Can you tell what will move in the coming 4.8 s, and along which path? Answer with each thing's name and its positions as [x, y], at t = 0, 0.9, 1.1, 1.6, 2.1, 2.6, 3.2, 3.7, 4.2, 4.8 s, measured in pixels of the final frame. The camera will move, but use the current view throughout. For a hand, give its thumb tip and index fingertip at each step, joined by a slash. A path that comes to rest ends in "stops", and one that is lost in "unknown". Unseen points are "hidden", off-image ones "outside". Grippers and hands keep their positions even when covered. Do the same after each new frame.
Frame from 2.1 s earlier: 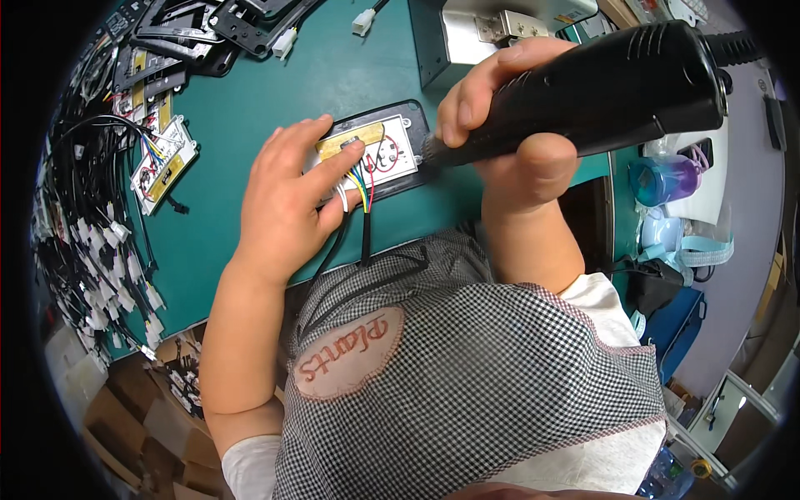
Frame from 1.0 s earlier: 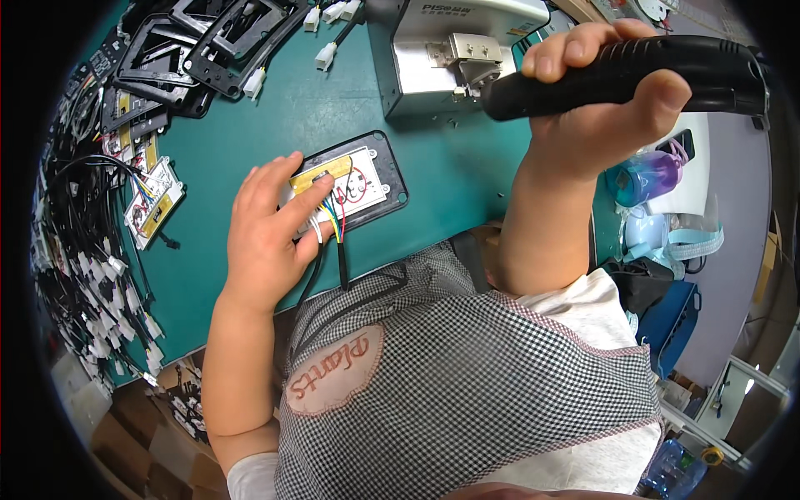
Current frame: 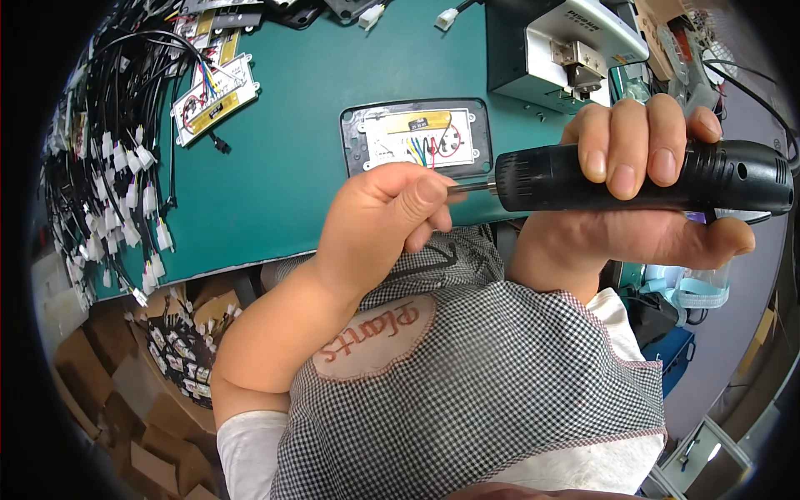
black electric screwdriver: [638, 177] [490, 139] [493, 151] [602, 121] [663, 168] [656, 155] [652, 160] [666, 194] [674, 184] [671, 203]
wired display module in black frame: [416, 137] [398, 130] [392, 127] [416, 145] hidden hidden hidden hidden hidden hidden
white wired module with yellow strip: [215, 99] [215, 99] [215, 99] [215, 99] [215, 99] [215, 99] [215, 99] [185, 58] [267, 114] [365, 185]
black plastic frame: outside outside outside outside outside outside [388, 181] stops
left hand: [437, 187]/[451, 199] [373, 174]/[378, 133] [385, 177]/[386, 137] [368, 181]/[370, 140] unknown
right hand: [731, 272]/[720, 130] [527, 252]/[443, 67] [438, 256]/[402, 80] [646, 201]/[575, 59] [721, 268]/[677, 112] [715, 247]/[654, 100] [721, 261]/[671, 97] [714, 297]/[684, 128] [721, 295]/[709, 126] [715, 302]/[716, 157]

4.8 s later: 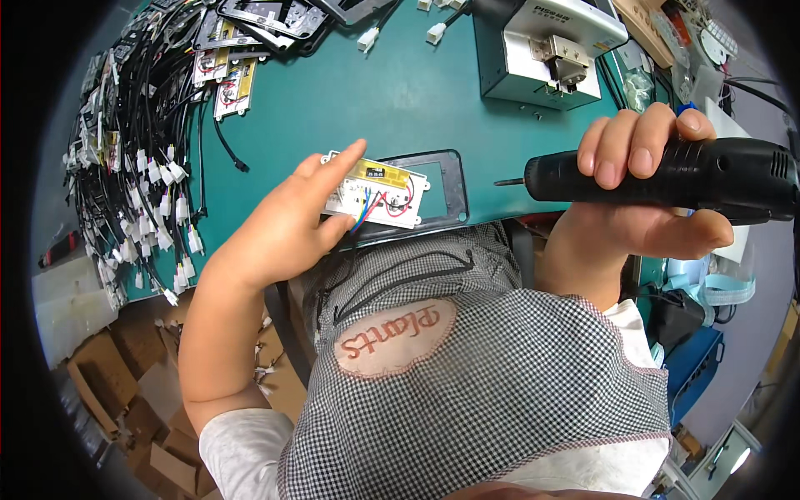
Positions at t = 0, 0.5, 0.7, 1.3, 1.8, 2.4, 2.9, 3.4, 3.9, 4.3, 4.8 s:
black electric screwdriver: [656, 175] [650, 172] [645, 169] [697, 146] [690, 101] [617, 93] [610, 94] [700, 102] [685, 132] [645, 149] [657, 198]
white wired module with yellow strip: [378, 191] [384, 195] [410, 191] [435, 157] [438, 154] [439, 154] [440, 156] [438, 157] [437, 154] stops
black plastic frame: [410, 194] [410, 194] [407, 195] [437, 159] [440, 156] [441, 157] [443, 158] [442, 159] [443, 157] [443, 156] [436, 153]
left hand: [342, 222]/[362, 143] [346, 222]/[353, 165] [381, 231]/[394, 191] [394, 188]/[410, 151] [404, 190]/[417, 153] [400, 189]/[418, 151] [401, 189]/[421, 151] [398, 191]/[417, 151] [404, 191]/[417, 152] [395, 187]/[414, 151] [493, 212]/[492, 194]
right hand: [721, 278]/[693, 117] [726, 278]/[700, 112] [729, 275]/[699, 107] [753, 236]/[739, 127] [762, 155]/[711, 59] [613, 136]/[581, 45] [564, 128]/[551, 51] [749, 157]/[711, 66] [735, 201]/[695, 94] [673, 176]/[643, 110] [731, 279]/[715, 164]

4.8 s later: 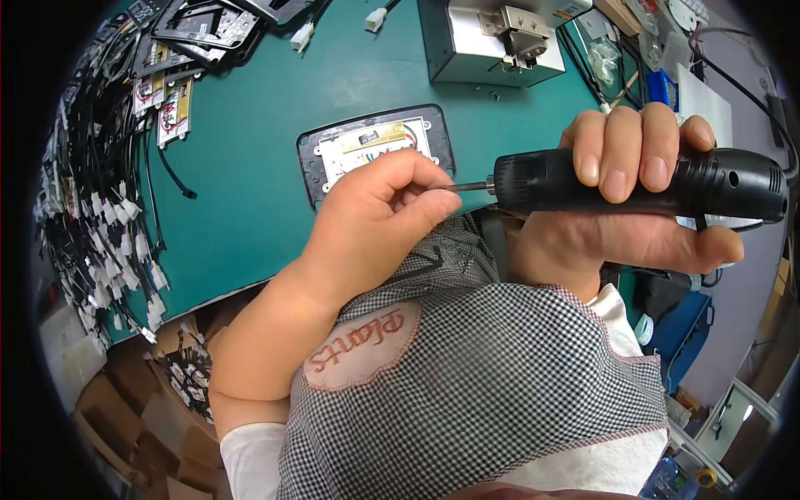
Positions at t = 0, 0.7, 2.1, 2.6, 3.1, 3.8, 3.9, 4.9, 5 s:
black electric screwdriver: [638, 182] [621, 182] [568, 136] [688, 87] [632, 80] [389, 147] [388, 154] [559, 78] [527, 71]
white wired module with yellow strip: [375, 146] [375, 146] [383, 152] [387, 152] [387, 153] [342, 155] [343, 154] hidden hidden
black plastic frame: [375, 150] [375, 150] [386, 154] [393, 153] [391, 153] [352, 126] [354, 126] hidden hidden
left hand: [448, 209]/[446, 189] [422, 186]/[441, 207] [345, 191]/[362, 148] [350, 195]/[362, 152] [346, 197]/[354, 141] [354, 188]/[344, 121] [359, 189]/[349, 122] unknown
right hand: [727, 271]/[709, 141] [719, 269]/[694, 143] [591, 239]/[533, 75] [764, 193]/[720, 55] [739, 178]/[656, 15] [460, 278]/[333, 92] [438, 282]/[317, 100] [674, 207]/[533, 16] [631, 156]/[494, 21]

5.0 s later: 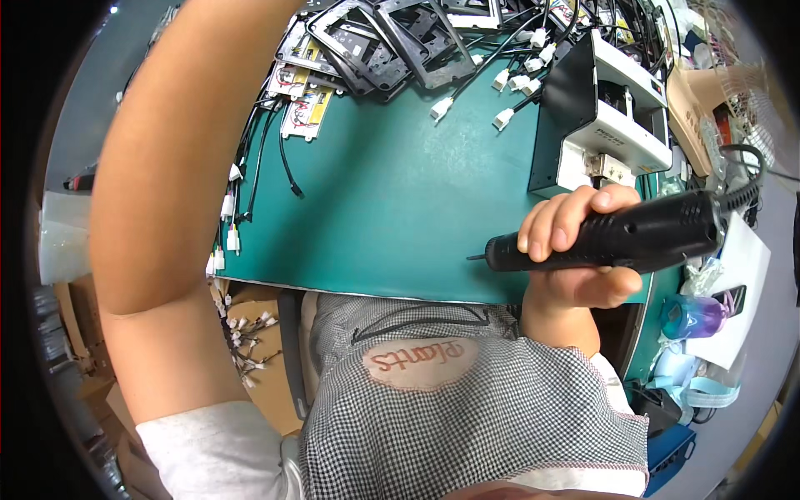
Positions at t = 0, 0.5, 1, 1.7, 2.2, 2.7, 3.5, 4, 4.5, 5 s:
black electric screwdriver: [606, 237] [600, 210] [621, 254] [627, 262] [641, 271] [665, 268] [660, 273] [713, 270] [702, 235] [641, 244]
black plastic frame: [424, 41] [424, 41] [423, 170] [436, 234] [436, 234] [436, 234] [450, 234] [475, 229] stops
white wired module with yellow strip: hidden hidden [182, 110] [182, 110] [176, 94] [102, 137] [452, 234] [478, 228] stops
left hand: outside [331, 53]/[348, 39] [390, 157]/[420, 136] [262, 94]/[257, 81] [173, 109]/[172, 72] [127, 166]/[147, 91] [425, 259]/[449, 231] [434, 251]/[467, 227] [438, 252]/[472, 227] [446, 252]/[470, 226]
right hand: [641, 306]/[602, 193] [629, 250]/[584, 175] [675, 317]/[642, 208] [672, 332]/[648, 215] [678, 337]/[662, 223] [710, 342]/[706, 227] [700, 359]/[701, 245] [732, 346]/[743, 253] [745, 295]/[733, 201] [640, 327]/[641, 194]

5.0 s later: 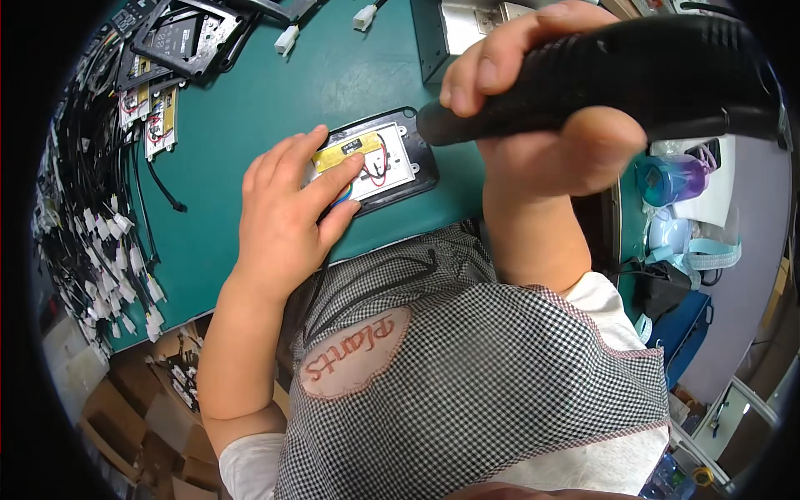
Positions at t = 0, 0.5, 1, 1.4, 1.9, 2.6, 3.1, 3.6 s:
black electric screwdriver: [600, 81] [536, 41] [697, 86] [675, 59] [566, 104] [690, 82] [689, 76] [643, 87]
left hand: [344, 206]/[354, 162] [347, 207]/[356, 164] [343, 209]/[351, 164] [339, 208]/[349, 163] [343, 207]/[352, 162] [338, 209]/[348, 163] [338, 209]/[348, 163] [328, 211]/[334, 164]
right hand: [656, 235]/[563, 14] [446, 134]/[431, 10] [764, 171]/[718, 47] [759, 132]/[682, 14] [609, 228]/[504, 50] [767, 172]/[721, 49] [758, 150]/[708, 37] [741, 192]/[662, 17]

